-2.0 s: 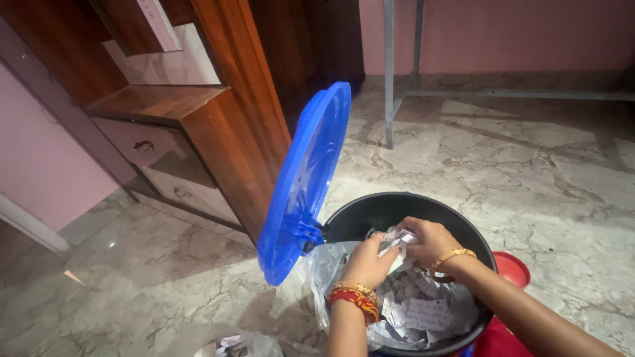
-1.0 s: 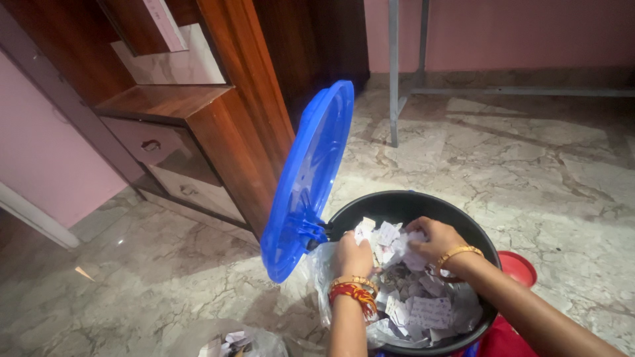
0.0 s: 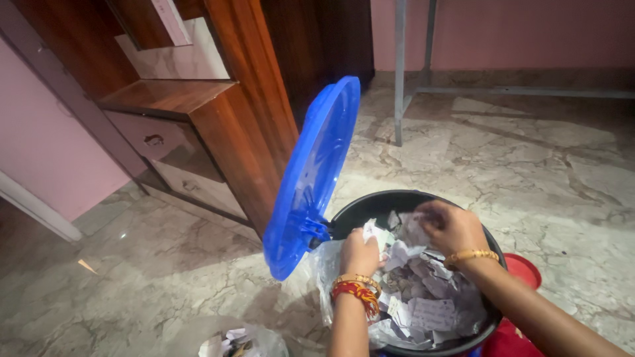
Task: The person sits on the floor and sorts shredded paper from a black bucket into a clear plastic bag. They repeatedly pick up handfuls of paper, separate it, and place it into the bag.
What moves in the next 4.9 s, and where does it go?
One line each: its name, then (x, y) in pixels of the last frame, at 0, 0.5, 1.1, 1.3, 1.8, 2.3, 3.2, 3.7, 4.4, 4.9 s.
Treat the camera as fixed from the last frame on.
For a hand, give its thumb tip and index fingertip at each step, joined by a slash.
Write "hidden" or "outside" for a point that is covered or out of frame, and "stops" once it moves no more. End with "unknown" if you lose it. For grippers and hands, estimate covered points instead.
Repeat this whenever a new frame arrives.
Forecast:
handful of torn white paper scraps: (378, 239) (387, 241) (376, 229) (384, 234) (390, 251) (391, 249) (388, 242) (387, 241) (390, 242) (387, 238)
left hand: (375, 236)/(372, 232) (379, 239)/(387, 244) (378, 232)/(380, 229) (382, 236)/(385, 230) (378, 235)/(388, 244) (375, 254)/(378, 244) (383, 254)/(382, 246) (387, 250)/(383, 248) (387, 245)/(384, 243) (386, 239)/(376, 239)
right hand: (423, 224)/(418, 210) (389, 252)/(395, 237) (397, 241)/(392, 231) (394, 235)/(393, 205) (397, 250)/(393, 240) (417, 242)/(412, 236) (405, 255)/(397, 247) (405, 256)/(400, 248) (406, 256)/(399, 247) (406, 251)/(400, 242)

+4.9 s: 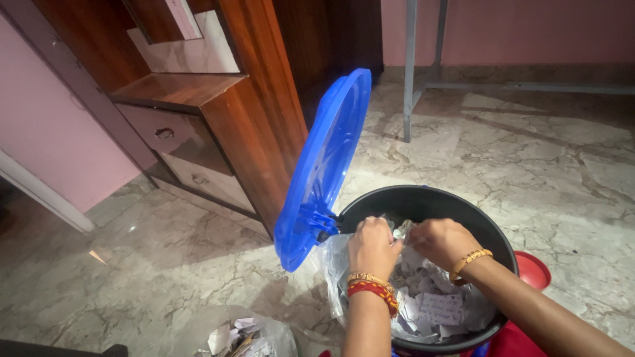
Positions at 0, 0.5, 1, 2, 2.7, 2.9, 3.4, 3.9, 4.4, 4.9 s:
handful of torn white paper scraps: (399, 234) (401, 236) (393, 244) (406, 230) (400, 226) (402, 231) (401, 237) (390, 225) (387, 233) (405, 236)
left hand: (398, 236)/(387, 236) (396, 238)/(393, 222) (376, 242)/(377, 237) (397, 234)/(390, 221) (397, 230)/(388, 218) (401, 226)/(394, 219) (399, 231)/(396, 221) (386, 226)/(380, 212) (379, 230)/(383, 224) (382, 240)/(384, 232)
right hand: (418, 248)/(411, 239) (412, 238)/(411, 224) (430, 262)/(426, 256) (419, 226)/(413, 222) (420, 223)/(414, 231) (414, 234)/(414, 245) (409, 238)/(415, 246) (422, 235)/(428, 221) (434, 238)/(433, 233) (422, 215)/(424, 208)

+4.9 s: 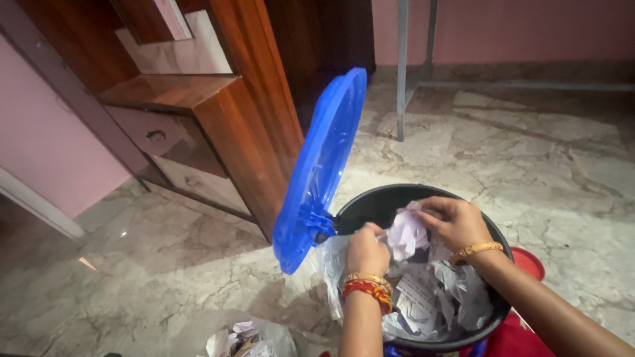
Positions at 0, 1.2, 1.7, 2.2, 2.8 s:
handful of torn white paper scraps: (402, 236) (382, 230) (398, 230) (375, 220) (401, 223)
left hand: (380, 241)/(381, 232) (374, 235)/(365, 223) (387, 222)/(385, 219) (370, 227)/(359, 217) (401, 221)/(395, 208)
right hand: (419, 215)/(420, 208) (431, 217)/(433, 209) (407, 240)/(404, 231) (410, 249)/(404, 242) (416, 230)/(422, 221)

